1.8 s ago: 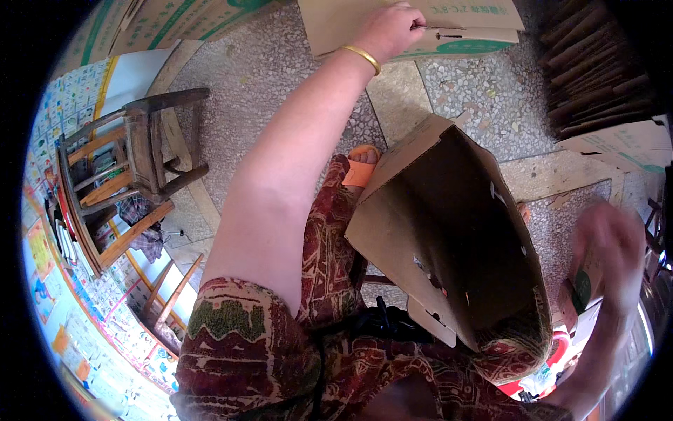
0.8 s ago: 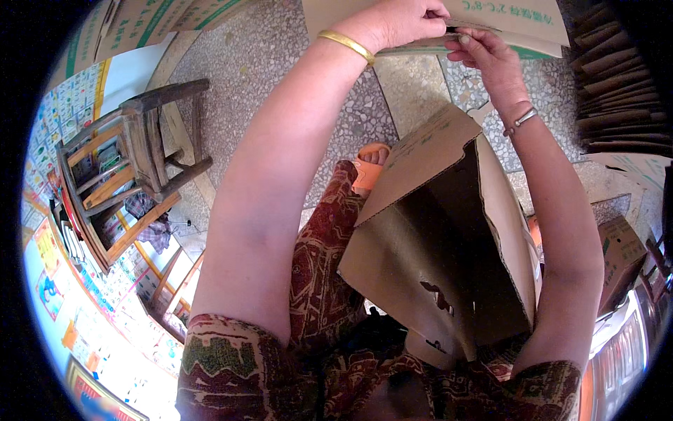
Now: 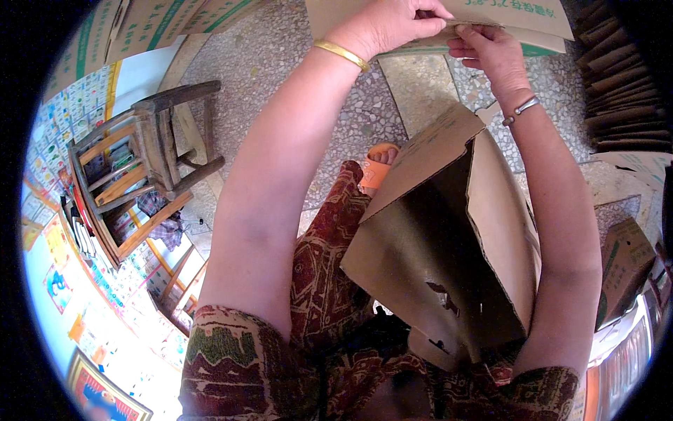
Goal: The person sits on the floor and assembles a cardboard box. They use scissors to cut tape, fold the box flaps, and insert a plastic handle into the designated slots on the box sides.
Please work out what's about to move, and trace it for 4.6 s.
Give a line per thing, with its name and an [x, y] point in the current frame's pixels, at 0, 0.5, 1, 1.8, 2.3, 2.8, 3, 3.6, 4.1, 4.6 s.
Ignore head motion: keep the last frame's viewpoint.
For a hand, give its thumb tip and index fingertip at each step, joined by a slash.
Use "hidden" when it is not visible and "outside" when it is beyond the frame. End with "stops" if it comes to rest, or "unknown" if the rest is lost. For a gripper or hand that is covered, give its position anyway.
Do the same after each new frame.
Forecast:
left hand: [442, 26]/[446, 20] [445, 40]/[458, 30] [447, 36]/[441, 31] [452, 23]/[445, 19] [448, 24]/[448, 19] [446, 30]/[440, 19] [431, 34]/outside [430, 38]/[432, 28] [429, 40]/[431, 39] [426, 44]/[431, 39]
right hand: [461, 27]/[459, 32] [470, 30]/[460, 26] [472, 35]/[463, 26] [489, 59]/[474, 29] [475, 41]/[468, 21] [462, 31]/[458, 15] [462, 30]/[465, 25] [451, 26]/[450, 18] [456, 27]/[458, 22] [446, 32]/[445, 25]

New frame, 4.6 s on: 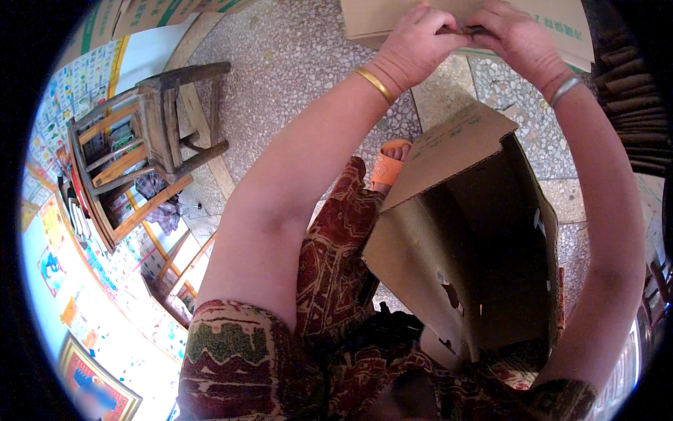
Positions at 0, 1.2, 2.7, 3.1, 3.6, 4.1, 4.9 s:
closed cardboard box with green print and white handle: [466, 23] [472, 25] [468, 19] [470, 22] [467, 2] [469, 7] [465, 13]
left hand: [459, 45]/[465, 40] [458, 43]/[479, 28] [462, 31]/[466, 5] [465, 29]/[469, 2] [466, 29]/outside outside outside
right hand: [480, 36]/[479, 29] [502, 73]/[480, 39] [487, 30]/[501, 27] [482, 30]/[485, 13] [506, 32]/[499, 17] [500, 33]/[491, 26] [500, 38]/[495, 30]

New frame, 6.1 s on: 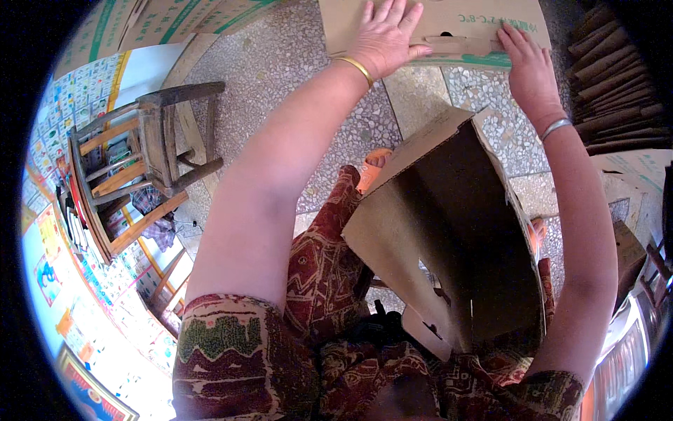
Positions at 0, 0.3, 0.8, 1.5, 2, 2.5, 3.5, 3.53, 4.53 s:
closed cardboard box with green print and white handle: [434, 28] [440, 33] [442, 26] [436, 21] [433, 17] [435, 21] [437, 24] [436, 24] outside
open cardboard box with white handle: [447, 229] [447, 229] [447, 229] [457, 251] [455, 250] [453, 246] [454, 239] [455, 238] [459, 191]
right hand: [517, 57]/[500, 26] [516, 61]/[505, 22] [549, 95]/[537, 67] [552, 375]/[553, 354] [549, 359]/[550, 342] [544, 359]/[543, 346] [544, 352]/[541, 342] [544, 351]/[542, 342] [537, 292]/[543, 275]

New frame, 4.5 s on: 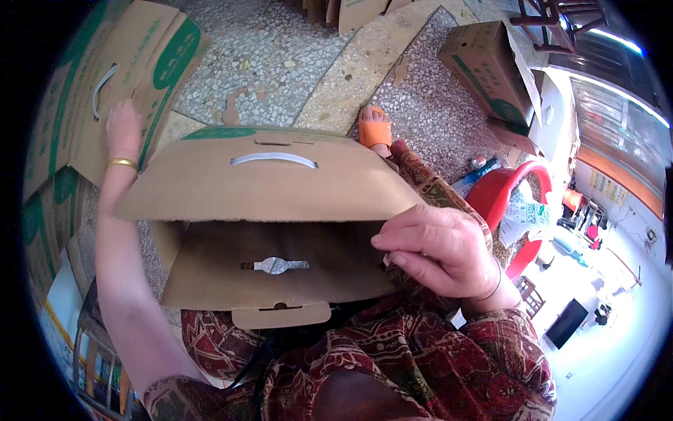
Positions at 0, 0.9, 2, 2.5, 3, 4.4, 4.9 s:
closed cardboard box with green print and white handle: [137, 89] [122, 108] [102, 187] stops
open cardboard box with white handle: [279, 216] [257, 221] [260, 182] [259, 171] [256, 173] [277, 157] [273, 157]
left hand: [137, 109]/[130, 108] [139, 114]/[136, 111] [141, 217]/[134, 203] [181, 232]/[174, 220] [176, 247]/[171, 240] [187, 235]/[174, 221] [179, 237]/[168, 222]
right hand: [397, 256]/[382, 243] [406, 225]/[395, 215] [395, 108]/[382, 101] [375, 112]/[371, 100] [351, 170]/[351, 154] [363, 167]/[354, 155] [360, 166]/[351, 153]

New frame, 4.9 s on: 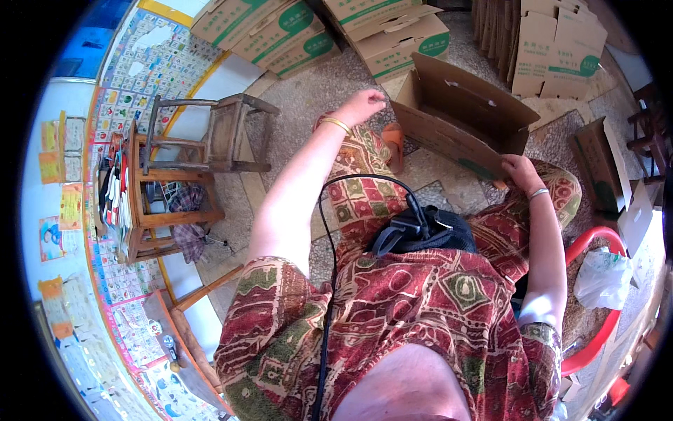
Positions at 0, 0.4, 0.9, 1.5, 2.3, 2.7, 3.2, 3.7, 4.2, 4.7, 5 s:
closed cardboard box with green print and white handle: [402, 44] [402, 44] [415, 36] [426, 52] [426, 56] [424, 57] stops
open cardboard box with white handle: [463, 118] [464, 118] [453, 133] stops
left hand: [385, 104]/[383, 97] [370, 50]/[366, 45] [398, 32]/[397, 27] [421, 56]/[423, 52] [430, 69]/[431, 62] [434, 71]/[432, 65] [432, 66]/[428, 63] [433, 68]/[430, 66] [427, 71]/[421, 65] [422, 72]/[418, 69] [422, 73]/[421, 71]
right hand: [504, 165]/[502, 158] [539, 134]/[536, 125] [473, 69]/[470, 65] [449, 74]/[450, 74] [448, 71]/[447, 73] [447, 70]/[445, 70] [453, 70]/[454, 67] [452, 85]/[442, 71] [453, 80]/[440, 65] [449, 80]/[440, 65] [435, 51]/[431, 45]

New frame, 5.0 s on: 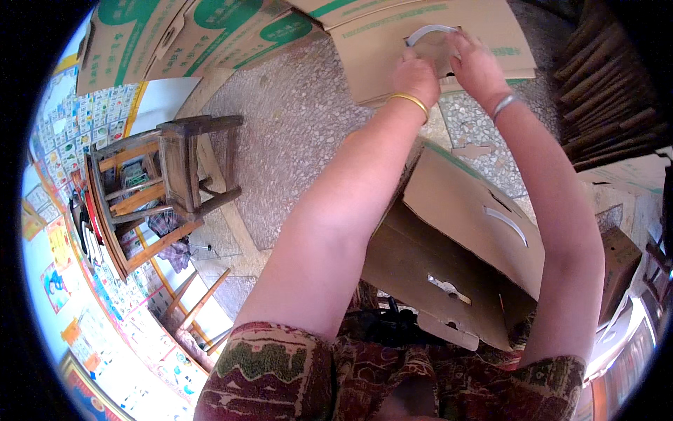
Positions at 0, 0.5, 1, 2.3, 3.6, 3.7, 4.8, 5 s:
left hand: [429, 79]/[427, 74] [439, 83]/[438, 70] [441, 86]/[427, 57] [439, 86]/[421, 43] [367, 42]/[372, 18] [364, 49]/[375, 23] [365, 63]/[372, 25] [364, 64]/[371, 25]
right hand: [455, 54]/[449, 43] [429, 39]/[436, 39] [428, 35]/[440, 42] [571, 244]/[570, 236] [515, 198]/[521, 193] stops

